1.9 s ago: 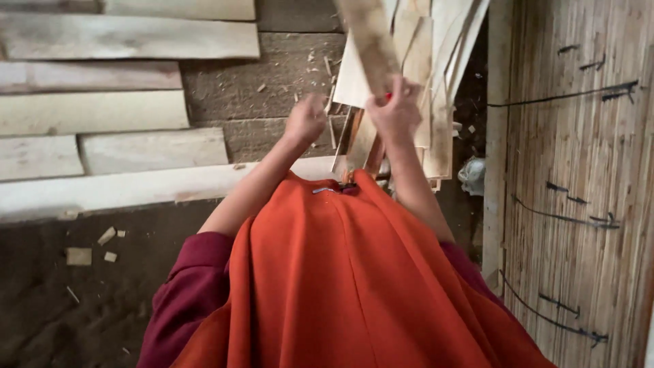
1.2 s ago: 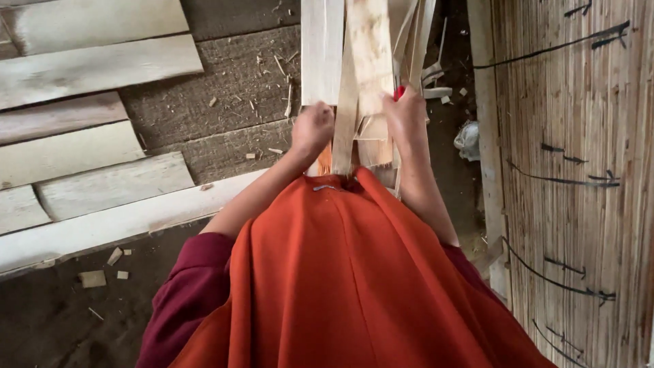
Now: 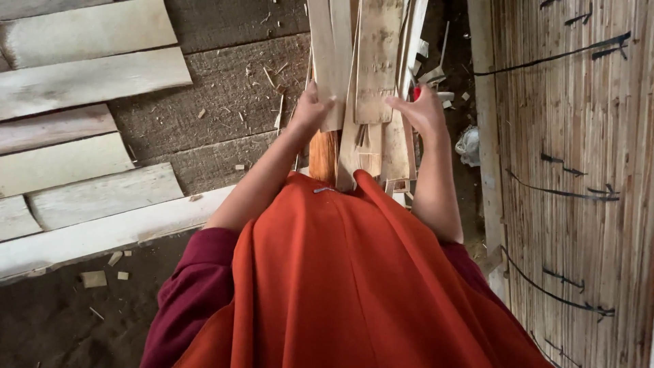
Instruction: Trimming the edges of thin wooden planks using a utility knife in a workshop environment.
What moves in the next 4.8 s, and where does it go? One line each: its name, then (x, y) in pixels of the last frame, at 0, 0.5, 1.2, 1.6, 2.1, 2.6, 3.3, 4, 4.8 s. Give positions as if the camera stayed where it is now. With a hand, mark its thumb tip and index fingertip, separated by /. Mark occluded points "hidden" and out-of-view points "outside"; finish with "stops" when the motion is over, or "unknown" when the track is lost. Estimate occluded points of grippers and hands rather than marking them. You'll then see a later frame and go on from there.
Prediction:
red utility knife: (417, 94) (418, 108) (418, 109) (426, 101) (343, 80) (74, 97) (38, 163) (86, 149) (105, 161)
tan speckled plank: (379, 59) (376, 59) (379, 58) (386, 60) (274, 55) outside outside outside outside
bundle of thin wooden planks: (364, 80) (363, 77) (367, 76) (371, 80) (271, 88) (32, 147) outside outside outside
left hand: (336, 106)/(328, 88) (337, 95)/(301, 78) (341, 100)/(326, 78) (354, 92)/(329, 73) (248, 97)/(225, 65) outside outside (145, 242)/(158, 235) (53, 163)/(36, 156)
right hand: (390, 99)/(414, 100) (397, 97)/(415, 95) (388, 100)/(406, 96) (397, 104)/(417, 74) (308, 92)/(326, 72) (60, 111)/(53, 104) outside/(13, 154) (54, 149)/(58, 144) (97, 174)/(97, 172)

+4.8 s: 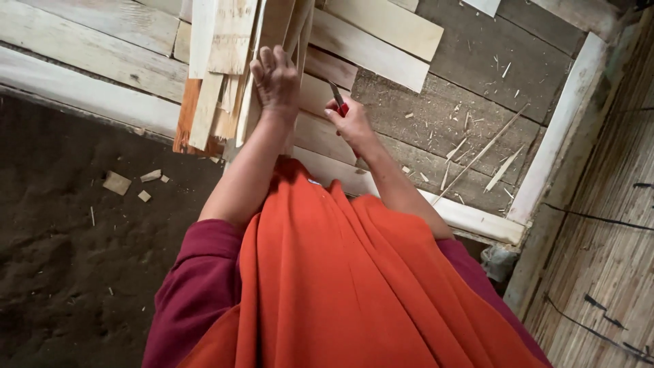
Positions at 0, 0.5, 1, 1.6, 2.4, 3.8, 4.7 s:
red utility knife: (341, 106) (330, 96) (389, 98) (535, 130) (479, 163) (536, 179) (473, 119)
wide plank with a dark knot: hidden (295, 31) (336, 59) (515, 86) (513, 107) (515, 113) (515, 113)
pale wood shard: (503, 170) (503, 170) (503, 170) (503, 170) (503, 170) (508, 197) hidden
left hand: (280, 82)/(280, 71) (278, 61)/(269, 20) (324, 6)/(321, 17) (446, 102)/(452, 82) (430, 113)/(429, 108) (484, 194)/(490, 185) (438, 146)/(441, 141)
right hand: (326, 112)/(327, 110) (312, 101)/(313, 102) (366, 83)/(363, 77) (527, 113)/(542, 105) (473, 167)/(476, 161) (526, 176)/(527, 174) (466, 121)/(463, 118)

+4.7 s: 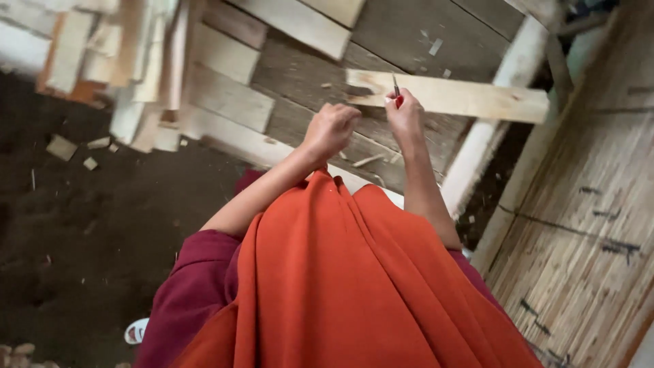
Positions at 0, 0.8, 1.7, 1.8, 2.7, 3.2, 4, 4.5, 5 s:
red utility knife: (399, 99) (186, 49) (201, 29) (185, 34) (144, 60) (142, 57) (328, 87) (416, 147) (431, 141)
bundle of thin wooden planks: (128, 51) (128, 51) (125, 15) (129, 16) (141, 10) (149, 38) stops
wide plank with a dark knot: (448, 96) (448, 96) (448, 96) (448, 96) (448, 96) (448, 96) (448, 96) (450, 95) (464, 114)
narrow wooden strip: hidden hidden hidden hidden (78, 2) (53, 1) (328, 30) (417, 98) (442, 93)
left hand: (355, 122)/(360, 118) (150, 65)/(91, 23) (76, 40)/(63, 13) (73, 36)/(65, 14) (123, 68)/(71, 10) (74, 52)/(68, 24) (319, 115)/(317, 79) (370, 116)/(375, 79) (373, 107)/(378, 99)
right hand: (390, 100)/(389, 97) (174, 57)/(176, 53) (186, 34)/(192, 25) (172, 38)/(173, 34) (110, 50)/(126, 41) (113, 47)/(122, 39) (301, 66)/(311, 74) (403, 137)/(406, 149) (425, 127)/(425, 128)

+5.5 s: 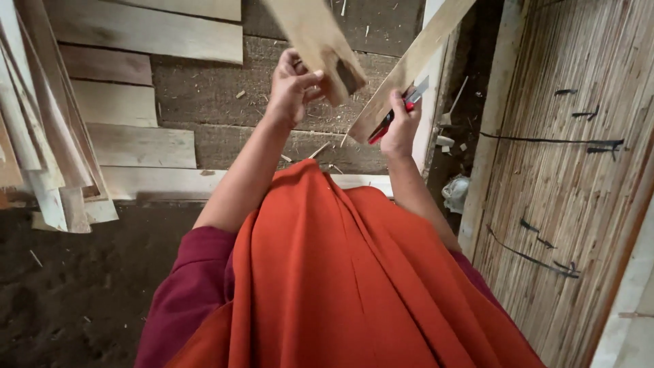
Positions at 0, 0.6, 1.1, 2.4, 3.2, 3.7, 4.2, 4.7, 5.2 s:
red utility knife: (402, 110) (410, 106) (397, 113) (381, 119) (369, 91) (363, 83) (362, 82) (361, 81) (365, 93)
wide plank with a dark knot: (301, 15) (226, 35) (255, 88) stops
narrow wooden strip: (414, 63) (412, 58) (382, 72) (349, 82) (345, 71) stops
left hand: (322, 74)/(307, 55) (335, 86)/(324, 96) (342, 97)/(345, 107) (350, 105)/(354, 68) (353, 114)/(355, 68) (331, 103)/(356, 67) (351, 117)/(355, 66) (340, 105)/(349, 71) (345, 113)/(347, 73)
right hand: (396, 93)/(399, 97) (393, 86)/(399, 89) (379, 112)/(388, 95) (369, 120)/(374, 108) (365, 93)/(369, 91) (347, 81)/(363, 85) (362, 127)/(366, 127) (355, 84)/(362, 81) (358, 102)/(363, 102)

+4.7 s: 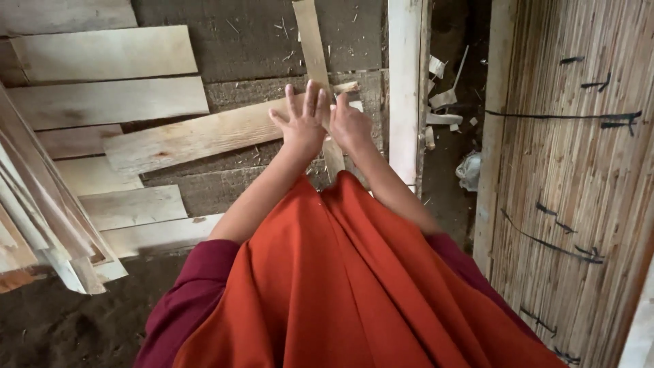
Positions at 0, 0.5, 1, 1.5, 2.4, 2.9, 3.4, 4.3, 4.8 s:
red utility knife: (335, 103) (338, 118) (345, 111) hidden hidden (338, 103) (348, 129) (358, 140) (363, 145)
right hand: (328, 109)/(337, 102) (332, 130)/(340, 126) (342, 118)/(350, 119) (325, 110)/(334, 107) (342, 156)/(346, 149) (333, 109)/(341, 108) (325, 110)/(336, 103) (341, 142)/(346, 138) (357, 143)/(362, 146)

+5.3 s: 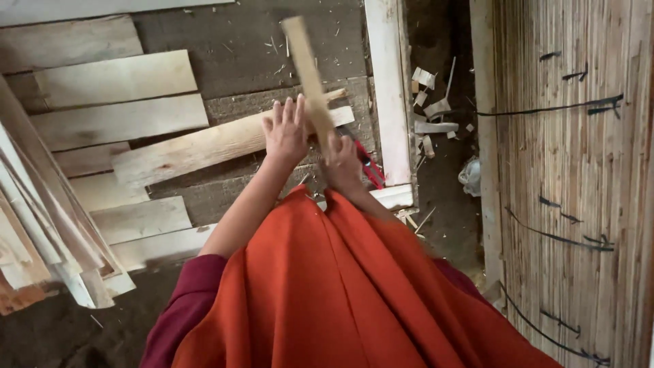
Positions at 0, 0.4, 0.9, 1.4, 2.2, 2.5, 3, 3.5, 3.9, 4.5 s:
red utility knife: (368, 164) (368, 164) (368, 164) (368, 164) (361, 160) (353, 140) (368, 140) (368, 139) (337, 123) (328, 115)
wide plank with a dark knot: (231, 140) (211, 156) (229, 156) (214, 172) (222, 184) (222, 176) (256, 159) (247, 168) (238, 184) (237, 186)
narrow wooden strip: (314, 92) (350, 73) (352, 81) stops
left hand: (305, 134)/(301, 100) (301, 142)/(296, 107) (322, 162)/(319, 116) (321, 128)/(299, 129) (305, 128)/(295, 124) (306, 128)/(301, 120) (321, 153)/(329, 146) (313, 155)/(311, 119) (322, 148)/(310, 116) (319, 143)/(311, 115)
right hand: (322, 160)/(329, 133) (357, 138)/(362, 121) (364, 105)/(361, 110) (352, 106)/(348, 119) (347, 151)/(353, 143) (347, 154)/(350, 146) (355, 124)/(364, 122) (344, 123)/(362, 121) (334, 128)/(340, 127) (326, 122)/(331, 121)

